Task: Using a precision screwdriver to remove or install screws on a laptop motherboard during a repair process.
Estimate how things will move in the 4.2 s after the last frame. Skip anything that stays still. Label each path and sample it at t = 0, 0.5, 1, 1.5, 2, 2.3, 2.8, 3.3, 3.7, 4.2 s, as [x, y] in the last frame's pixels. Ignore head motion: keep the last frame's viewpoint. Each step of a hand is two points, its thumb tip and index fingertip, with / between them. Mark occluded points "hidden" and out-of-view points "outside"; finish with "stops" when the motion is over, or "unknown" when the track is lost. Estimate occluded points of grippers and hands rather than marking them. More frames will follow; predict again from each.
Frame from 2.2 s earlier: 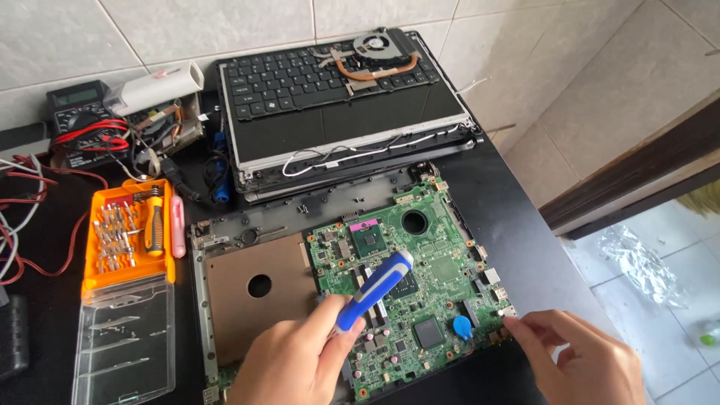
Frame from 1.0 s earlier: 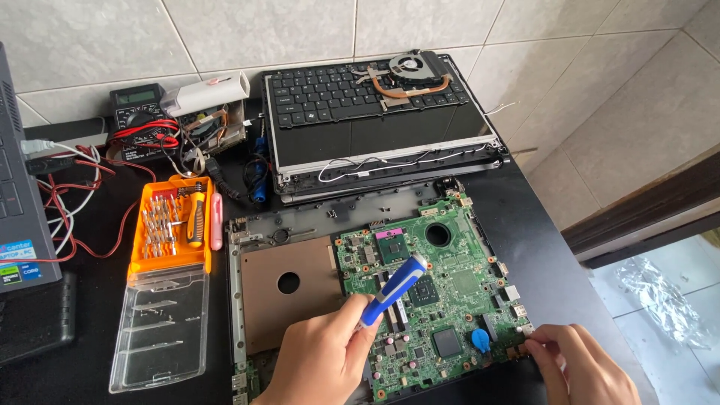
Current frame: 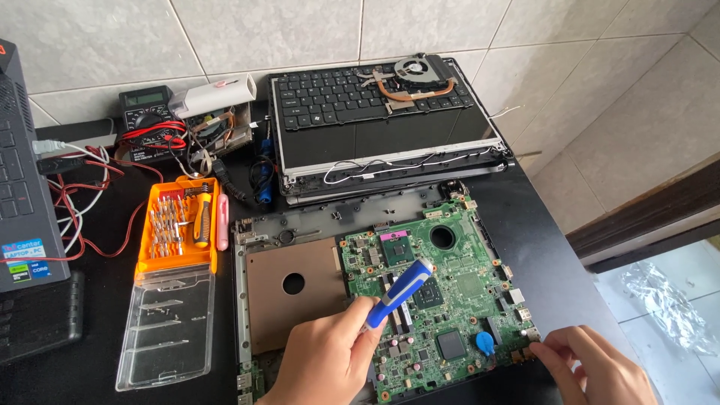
blue and grey screwdriver: [394, 297] [394, 298] [397, 298] [322, 258] [365, 241] [371, 242] [353, 236] [382, 317] [551, 328] [557, 288]
left hand: [378, 325]/[374, 320] [379, 325]/[375, 317] [380, 325]/[378, 321] [325, 281]/[314, 317] [346, 367]/[330, 379] [352, 366]/[337, 382] [327, 320]/[302, 348] [374, 348]/[370, 327] outside/[454, 358] [502, 393]/[493, 343]
right hand: [534, 348]/[544, 358] [536, 352]/[532, 346] [562, 343]/[561, 350] [426, 342]/[428, 368] [140, 287]/[164, 301] [191, 283]/[177, 300] [133, 284]/[155, 289] [431, 289]/[434, 286] [582, 309]/[573, 298] [566, 276]/[577, 278]

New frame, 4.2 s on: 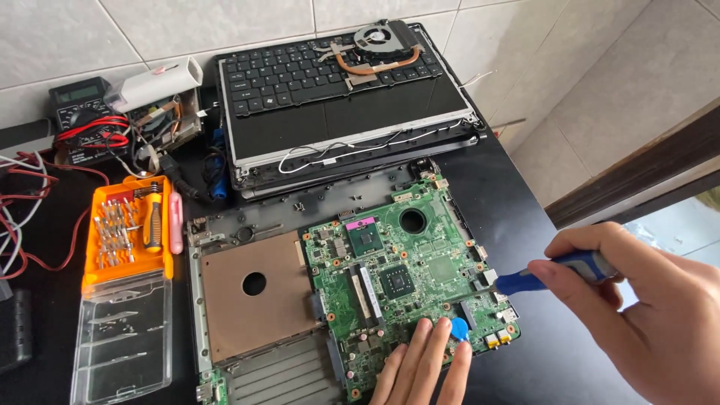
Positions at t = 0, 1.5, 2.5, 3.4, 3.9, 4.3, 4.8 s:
blue and grey screwdriver: [531, 279] [529, 287] [506, 306] [501, 299] [498, 300] [498, 302] [497, 296]
left hand: [481, 387]/[470, 337] [467, 377]/[462, 339] [459, 363]/[456, 343] [462, 375]/[459, 341] stops
right hand: [540, 265]/[552, 267] [541, 277]/[553, 270] [500, 312]/[498, 310] [505, 305]/[460, 263] [495, 302]/[453, 251] [493, 321]/[453, 262] [480, 315]/[452, 254]

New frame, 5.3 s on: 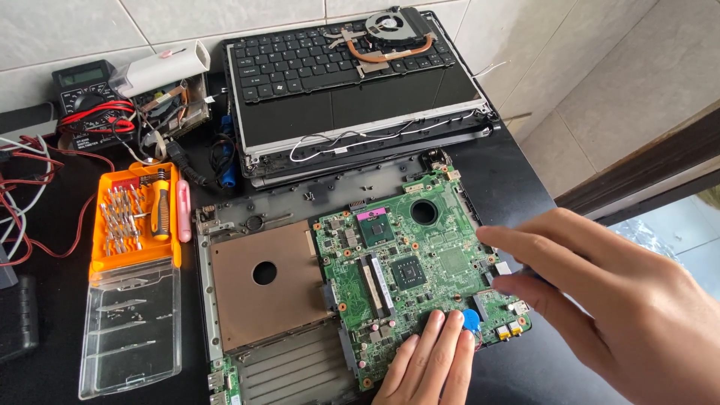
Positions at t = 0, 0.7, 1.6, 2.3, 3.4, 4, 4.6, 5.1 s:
blue and grey screwdriver: [524, 273] [523, 287] [524, 285] [533, 273] [518, 287] [527, 272] [519, 276] [517, 283]
right hand: [507, 283]/[480, 238] [514, 299]/[476, 243] [516, 288]/[475, 240] [509, 284]/[500, 223] [509, 298]/[469, 240] [507, 286]/[493, 221] [516, 284]/[479, 213] [504, 297]/[471, 215]

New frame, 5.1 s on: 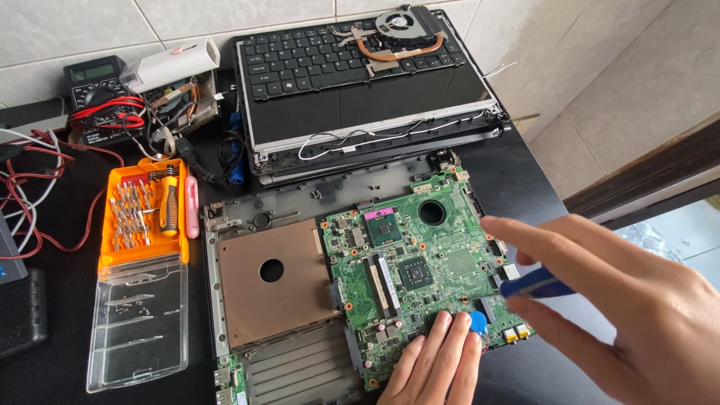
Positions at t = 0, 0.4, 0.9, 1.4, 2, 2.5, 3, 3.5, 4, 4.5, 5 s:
right hand: [514, 300]/[482, 217] [527, 290]/[487, 211] [515, 313]/[482, 230] [517, 313]/[510, 231] [526, 298]/[498, 255] [530, 293]/[486, 237] [528, 300]/[484, 247] [523, 300]/[485, 241] [522, 300]/[490, 229] [512, 313]/[492, 236] [519, 296]/[507, 248]

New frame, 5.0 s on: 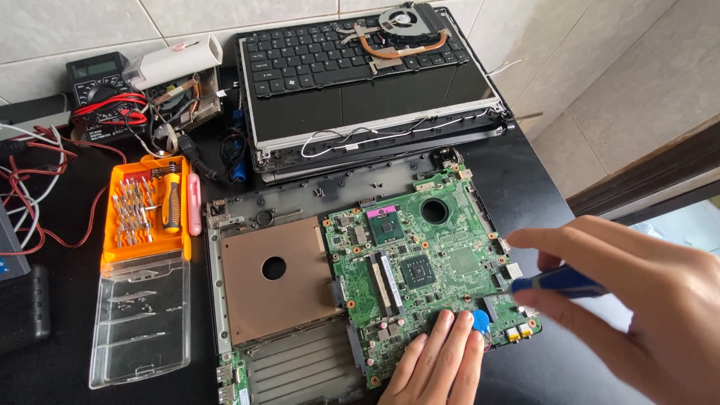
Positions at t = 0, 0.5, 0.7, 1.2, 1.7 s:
blue and grey screwdriver: [544, 282] [546, 278] [540, 282] [539, 286] [559, 274]
right hand: [522, 294]/[511, 246] [521, 288]/[539, 278] [530, 291]/[522, 275] [524, 295]/[522, 277] [544, 281]/[541, 265]

